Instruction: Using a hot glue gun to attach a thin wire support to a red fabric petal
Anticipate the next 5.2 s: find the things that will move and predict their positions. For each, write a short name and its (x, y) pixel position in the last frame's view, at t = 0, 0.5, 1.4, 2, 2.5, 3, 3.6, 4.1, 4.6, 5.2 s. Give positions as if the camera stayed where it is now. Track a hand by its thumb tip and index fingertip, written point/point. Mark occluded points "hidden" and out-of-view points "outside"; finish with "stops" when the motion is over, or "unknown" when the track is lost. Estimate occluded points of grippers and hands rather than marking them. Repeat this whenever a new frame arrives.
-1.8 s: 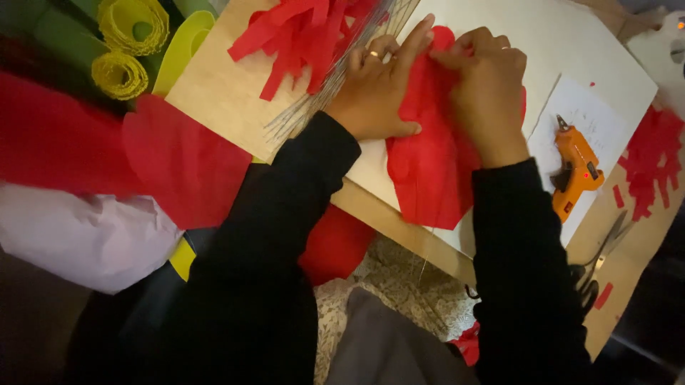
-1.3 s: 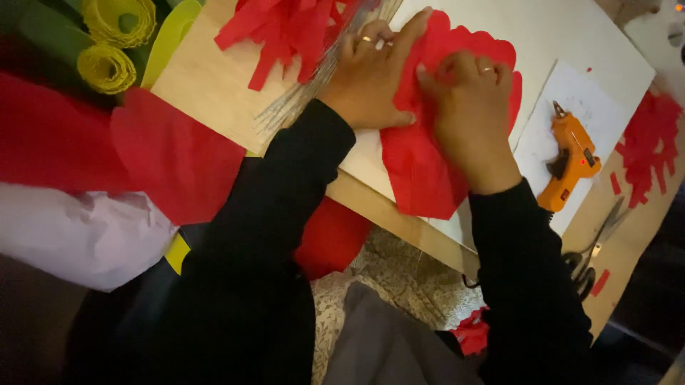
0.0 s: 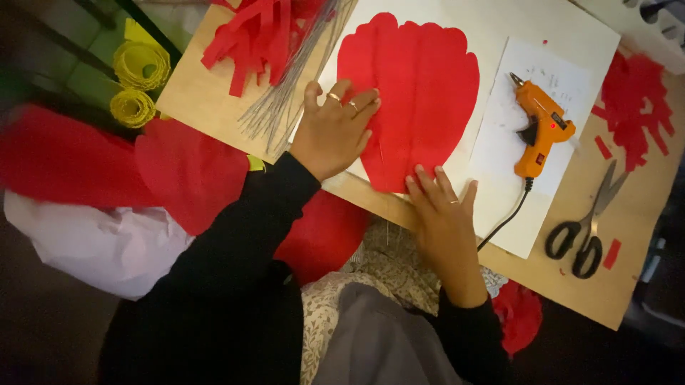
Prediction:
orange hot glue gun: (543, 121) (543, 121) (543, 121) (543, 120) (580, 128) (469, 133) (431, 138) stops
left hand: (368, 132)/(374, 106) (369, 192)/(360, 151) (362, 19)/(370, 15) (385, 149)/(380, 105) (375, 180)/(382, 163) (375, 193)/(379, 176) (382, 196)/(378, 173) (383, 196)/(378, 173) (382, 190)/(378, 173) (382, 190)/(379, 172)
right hand: (418, 208)/(405, 178) (417, 222)/(408, 188) (420, 226)/(413, 191) (520, 145)/(540, 160) (554, 160)/(533, 160) (446, 166)/(445, 148) (420, 153)/(418, 146) (417, 153)/(416, 148) (419, 156)/(416, 154) (418, 156)/(420, 149)

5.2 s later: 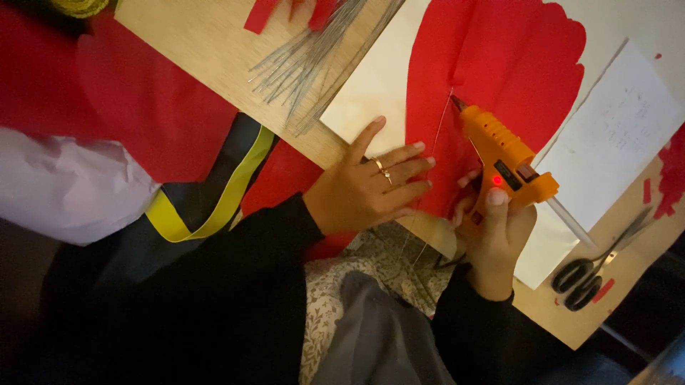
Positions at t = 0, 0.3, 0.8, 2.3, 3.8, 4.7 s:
orange hot glue gun: (503, 158) (503, 160) (503, 160) (502, 163) (499, 172) (493, 176)
right hand: (495, 187)/(486, 165) (495, 187)/(486, 168) (495, 190)/(485, 172) (491, 189)/(474, 187) (488, 201)/(476, 190) (482, 202)/(464, 207)

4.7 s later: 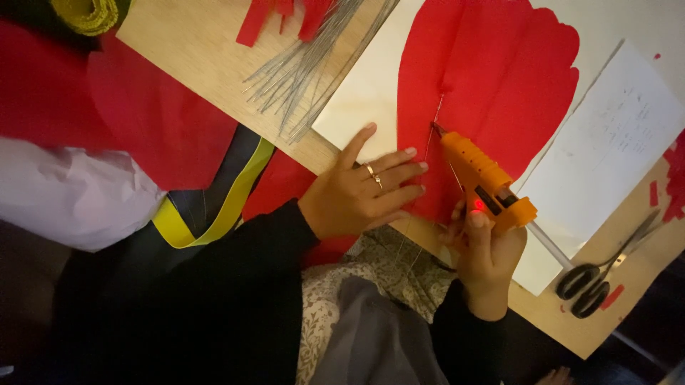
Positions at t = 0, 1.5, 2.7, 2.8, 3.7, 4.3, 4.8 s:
orange hot glue gun: (482, 184) (483, 192) (477, 198) (477, 198) (481, 198) stops
right hand: (475, 209)/(459, 214) (478, 219)/(471, 202) (473, 225)/(458, 225) (472, 224)/(461, 222) (477, 228)/(463, 246) (477, 230)/(462, 228) (478, 230)/(470, 224)

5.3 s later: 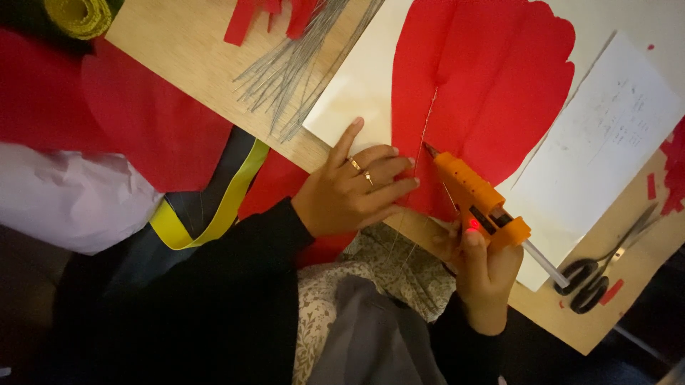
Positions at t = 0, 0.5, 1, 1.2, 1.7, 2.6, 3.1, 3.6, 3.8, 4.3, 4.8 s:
orange hot glue gun: (475, 200) (475, 202) (471, 204) (470, 204) (470, 205) (470, 206) (471, 210) (472, 211) (478, 211) (585, 203) (601, 185)
right hand: (471, 228)/(463, 223) (471, 230)/(461, 224) (468, 233)/(455, 228) (467, 233)/(453, 235) (467, 234)/(454, 236) (465, 236)/(452, 237) (466, 238)/(450, 246) (467, 239)/(452, 243) (477, 243)/(457, 230) (597, 221)/(560, 195) (608, 141)/(616, 152)

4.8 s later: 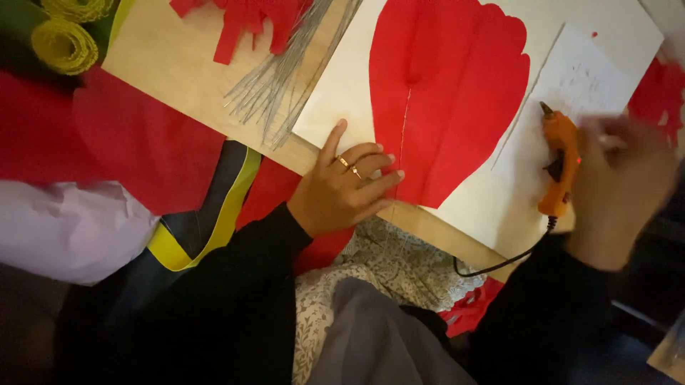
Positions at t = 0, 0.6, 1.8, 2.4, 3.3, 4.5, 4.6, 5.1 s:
narrow red fabric strip: hidden (436, 80) (403, 149) stops
right hand: (567, 120)/(576, 129) (414, 87)/(424, 83) (406, 178)/(402, 175) (449, 189)/(415, 170) (424, 128)/(408, 107) (463, 111)/(419, 67) (437, 105)/(415, 70) (426, 124)/(407, 89)

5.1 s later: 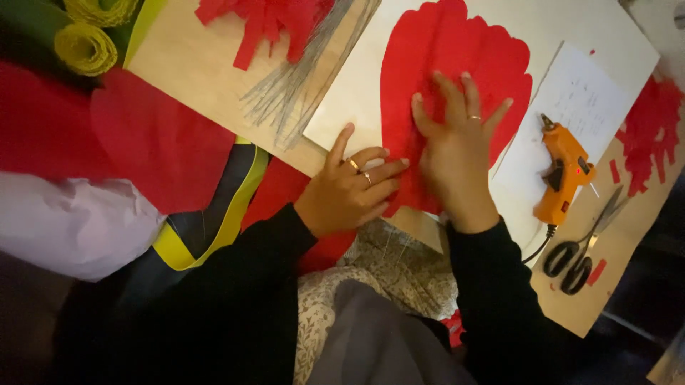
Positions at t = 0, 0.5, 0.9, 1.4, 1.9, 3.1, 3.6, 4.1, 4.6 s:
orange hot glue gun: (567, 168) (567, 168) (567, 168) (567, 168) (572, 160) (596, 199) (539, 210) (470, 204) (463, 200)
narrow red fabric strip: (406, 151) (406, 151) (406, 151) (406, 151) (406, 151) (404, 158) (415, 125) (416, 121) (419, 118)
white paper sheet with handwriting: (564, 130) (564, 130) (564, 130) (564, 130) (564, 130) (567, 146) (558, 142) stops
left hand: (393, 187)/(396, 181) (396, 184)/(397, 182) (393, 196)/(402, 179) (394, 189)/(413, 161) (412, 185)/(417, 150) (425, 161)/(424, 156) (429, 123)/(424, 116) (424, 119)/(419, 114) (424, 117)/(419, 112)
right hand: (431, 129)/(414, 95) (442, 167)/(404, 130) (410, 198)/(405, 146) (485, 205)/(460, 180) (554, 187)/(562, 196) (549, 236)/(551, 195) (497, 242)/(498, 227) (468, 228)/(461, 242) (461, 226)/(457, 230)

